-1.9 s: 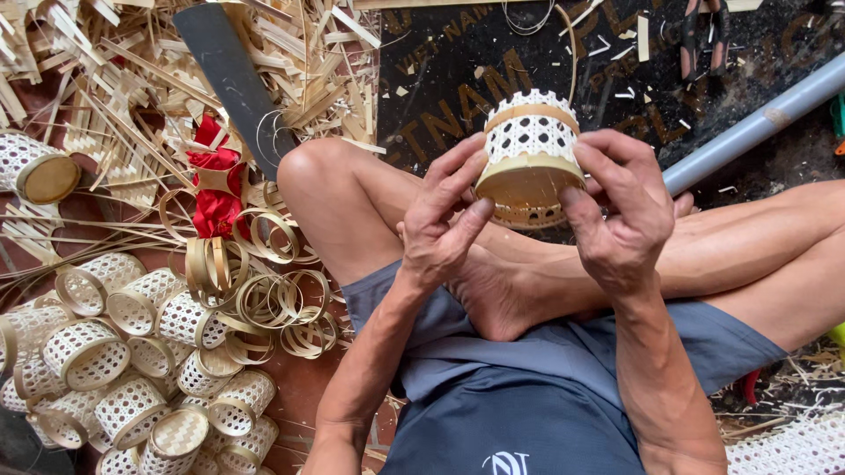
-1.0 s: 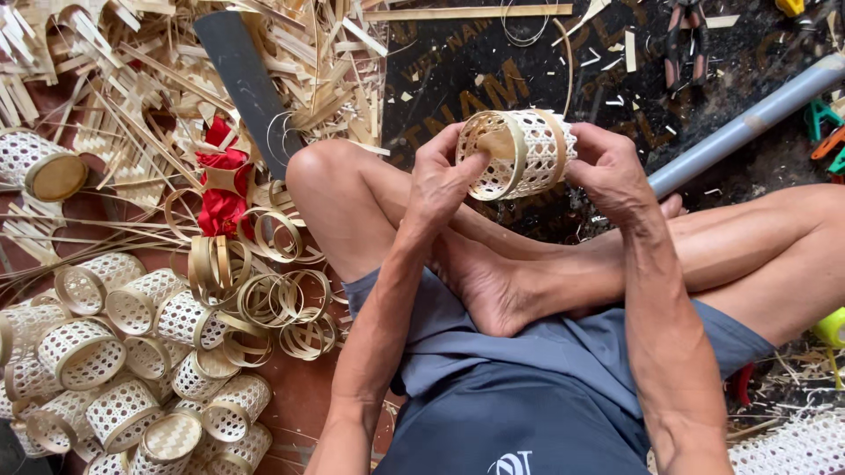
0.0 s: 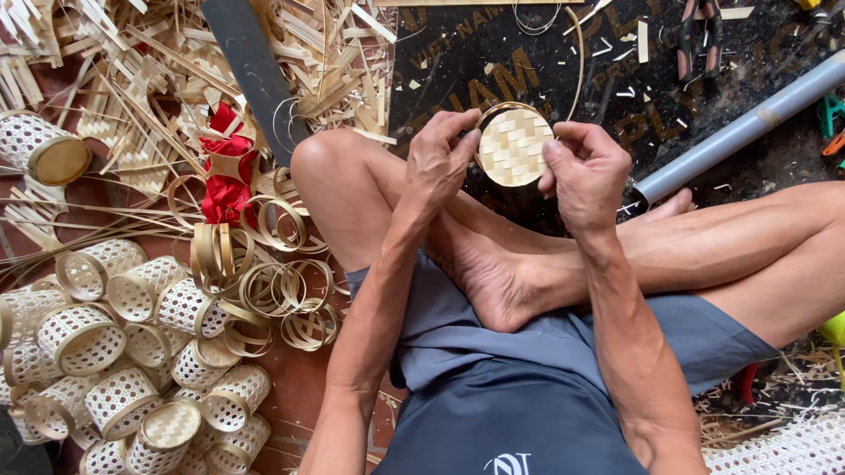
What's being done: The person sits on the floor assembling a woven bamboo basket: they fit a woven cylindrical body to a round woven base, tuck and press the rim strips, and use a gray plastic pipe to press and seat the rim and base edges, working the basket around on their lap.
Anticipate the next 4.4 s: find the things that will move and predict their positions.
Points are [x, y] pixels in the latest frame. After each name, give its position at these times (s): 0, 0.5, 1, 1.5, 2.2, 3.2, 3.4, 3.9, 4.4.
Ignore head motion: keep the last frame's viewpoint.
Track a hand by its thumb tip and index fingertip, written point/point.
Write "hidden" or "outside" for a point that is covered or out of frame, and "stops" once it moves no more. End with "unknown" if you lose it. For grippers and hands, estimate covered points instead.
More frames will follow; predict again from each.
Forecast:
woven cylindrical basket body: [512, 142] [511, 146] [511, 148] [511, 148] [511, 146] [509, 147] [511, 150] [509, 166] [506, 160]
round woven bamboo base: [515, 148] [513, 146] [511, 148] [511, 148] [511, 146] [509, 149] [511, 152] [509, 166] [506, 163]
left hand: [476, 135]/[475, 112] [479, 136]/[482, 115] [497, 159]/[480, 109] [500, 157]/[485, 120] [497, 169]/[487, 119] [500, 170]/[490, 117] [497, 170]/[493, 117] [503, 141]/[490, 105] [511, 139]/[493, 113]
right hand: [551, 142]/[552, 131] [547, 139]/[544, 136] [530, 134]/[548, 115] [515, 155]/[534, 120] [528, 134]/[540, 111] [526, 113]/[529, 105] [521, 120]/[537, 96] [538, 149]/[555, 126] [523, 124]/[516, 117]

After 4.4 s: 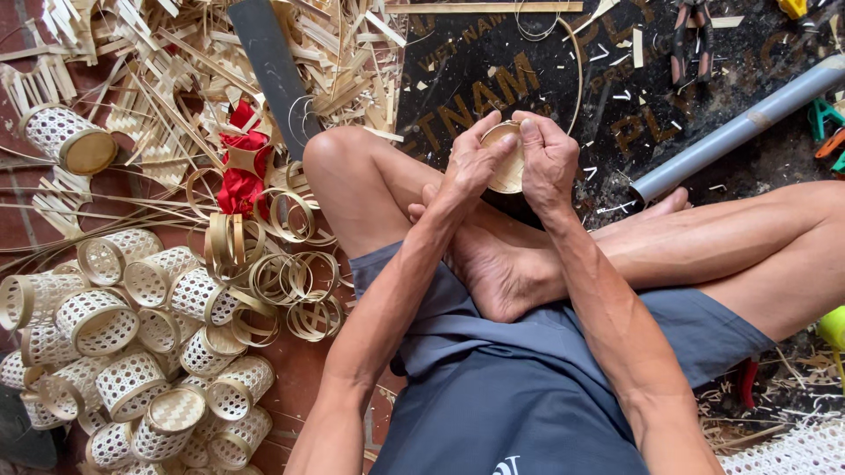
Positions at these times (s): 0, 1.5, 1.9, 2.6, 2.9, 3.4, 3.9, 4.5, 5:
woven cylindrical basket body: [507, 157] [518, 163] stops
round woven bamboo base: [507, 160] [520, 167] stops
left hand: [512, 137]/[496, 114] [527, 135]/[530, 109] [530, 137]/[517, 108] [520, 131]/[519, 113] [525, 131]/[530, 117] [525, 132]/[527, 120] [527, 133]/[526, 122] [530, 141]/[525, 128] [511, 133]/[513, 120]
right hand: [523, 121]/[517, 115] [518, 153]/[536, 132] [546, 139]/[550, 132] [529, 127]/[529, 114] [530, 136]/[525, 119] [523, 144]/[528, 121] [522, 146]/[524, 124] [527, 149]/[525, 121] [542, 145]/[539, 118]

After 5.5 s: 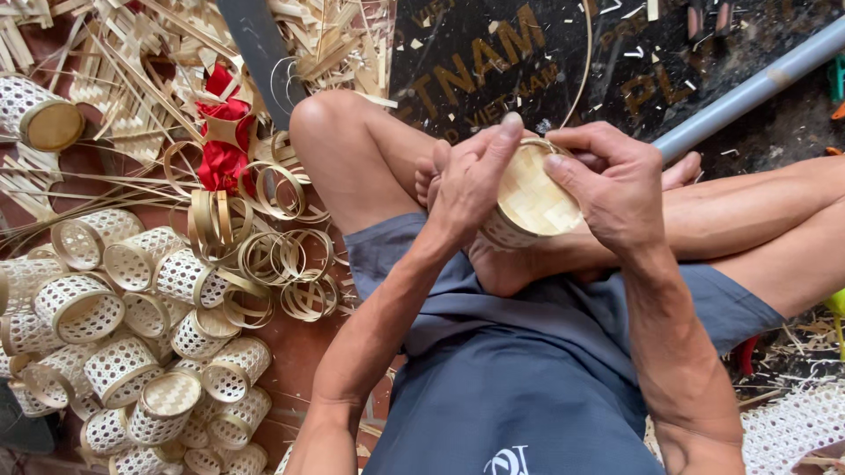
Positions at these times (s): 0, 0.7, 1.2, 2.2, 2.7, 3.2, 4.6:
woven cylindrical basket body: [531, 195] [509, 275] [474, 300] [524, 158] [520, 125] [518, 100] [525, 104]
round woven bamboo base: [540, 190] [524, 276] [486, 298] hidden hidden hidden hidden
round woven bamboo base: hidden hidden hidden hidden hidden outside [525, 105]
left hand: [509, 128]/[526, 141] [438, 235]/[446, 218] [426, 289]/[466, 276] [469, 177]/[467, 150] [488, 112]/[484, 95] [482, 89]/[482, 76] [494, 112]/[488, 85]
right hand: [550, 160]/[550, 139] [545, 232]/[540, 218] [492, 253]/[486, 239] [545, 121]/[548, 113] unknown

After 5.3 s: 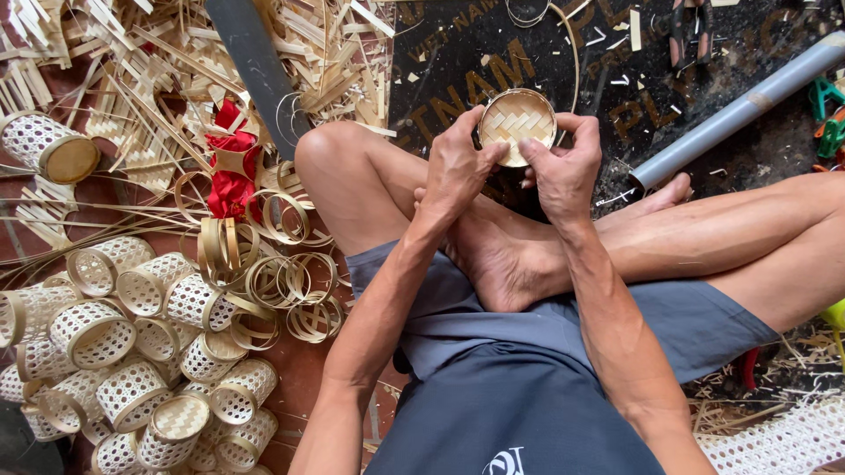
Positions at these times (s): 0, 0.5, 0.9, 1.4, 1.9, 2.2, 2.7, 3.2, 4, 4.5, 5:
woven cylindrical basket body: [518, 128] [515, 126] [513, 125] [505, 111] [505, 109] [507, 113] [510, 114] [512, 118] [535, 183] [531, 198] [505, 134]
round woven bamboo base: [518, 129] [515, 127] [513, 126] [505, 113] [505, 111] [508, 115] [511, 117] [512, 122] [536, 178] [535, 192] [505, 137]
left hand: [502, 144]/[481, 109] [507, 151]/[477, 101] [507, 147]/[475, 90] [477, 127]/[466, 92] [478, 133]/[470, 90] [477, 134]/[470, 90] [478, 125]/[475, 83] [481, 132]/[480, 90] [484, 189]/[479, 153] [468, 194]/[476, 169] [471, 139]/[463, 130]
right hand: [525, 140]/[554, 125] [524, 144]/[551, 118] [533, 137]/[549, 113] [539, 125]/[538, 103] [541, 104]/[543, 98] [545, 108]/[547, 115] [549, 114]/[556, 120] [548, 125]/[561, 118] [606, 159]/[584, 172] [596, 166]/[581, 169] [545, 110]/[532, 102]

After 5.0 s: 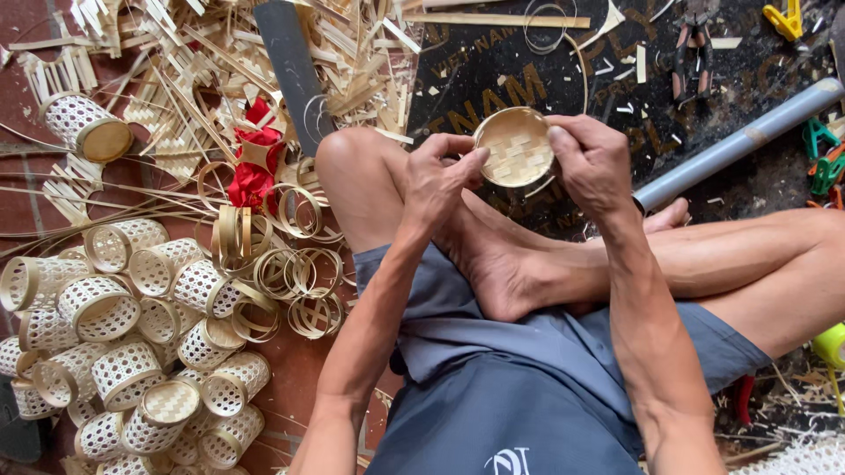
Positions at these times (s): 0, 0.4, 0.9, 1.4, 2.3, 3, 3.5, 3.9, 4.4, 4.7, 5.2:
woven cylindrical basket body: [515, 146] [502, 132] [513, 132] [513, 132] [510, 132] [514, 135] stops
round woven bamboo base: [515, 149] [502, 134] [513, 134] [513, 134] [510, 136] [513, 138] stops
long curved bamboo strip: [585, 90] [587, 103] [609, 189] [546, 146] [512, 103] [515, 105] [513, 104] [512, 106] stops
left hand: [483, 150]/[476, 143] [472, 138]/[467, 139] [470, 123]/[469, 106] [452, 149]/[460, 129] [498, 184]/[508, 160] [498, 196]/[513, 171] [498, 172]/[508, 164] [497, 176]/[501, 172] [495, 180]/[503, 166] [493, 183]/[503, 168] [502, 177]/[502, 174]
right hand: [554, 129]/[542, 121] [541, 198]/[538, 191] [751, 185]/[736, 177] [638, 131]/[630, 125] [534, 182]/[525, 168] [540, 183]/[531, 167] [534, 180]/[525, 168] [525, 166]/[521, 156] [518, 168]/[515, 161] [523, 173]/[527, 170] [522, 172]/[525, 167]

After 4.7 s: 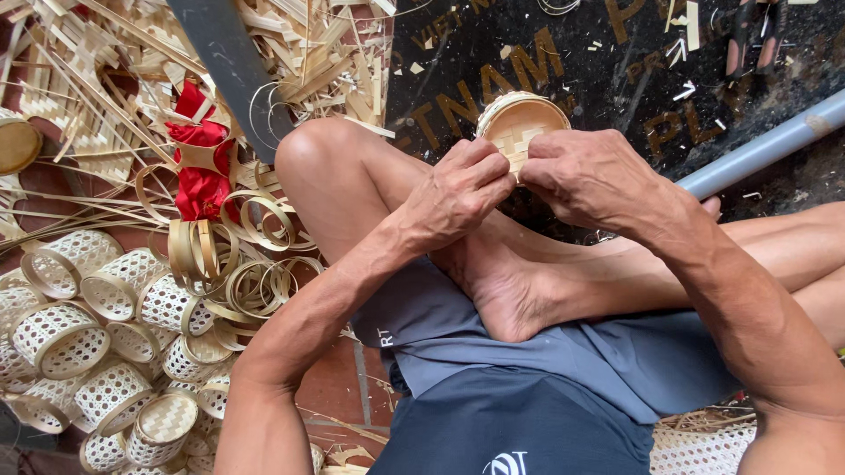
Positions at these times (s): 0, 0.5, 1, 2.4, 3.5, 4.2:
left hand: [499, 199]/[511, 181] [509, 187]/[509, 182] [513, 181]/[511, 178] [501, 176]/[505, 170] [510, 180]/[517, 172] [512, 181]/[516, 176]
right hand: [536, 184]/[541, 182] [536, 186]/[540, 182] [539, 190]/[534, 183] [526, 170]/[544, 181] [527, 186]/[528, 176] [527, 187]/[533, 181]

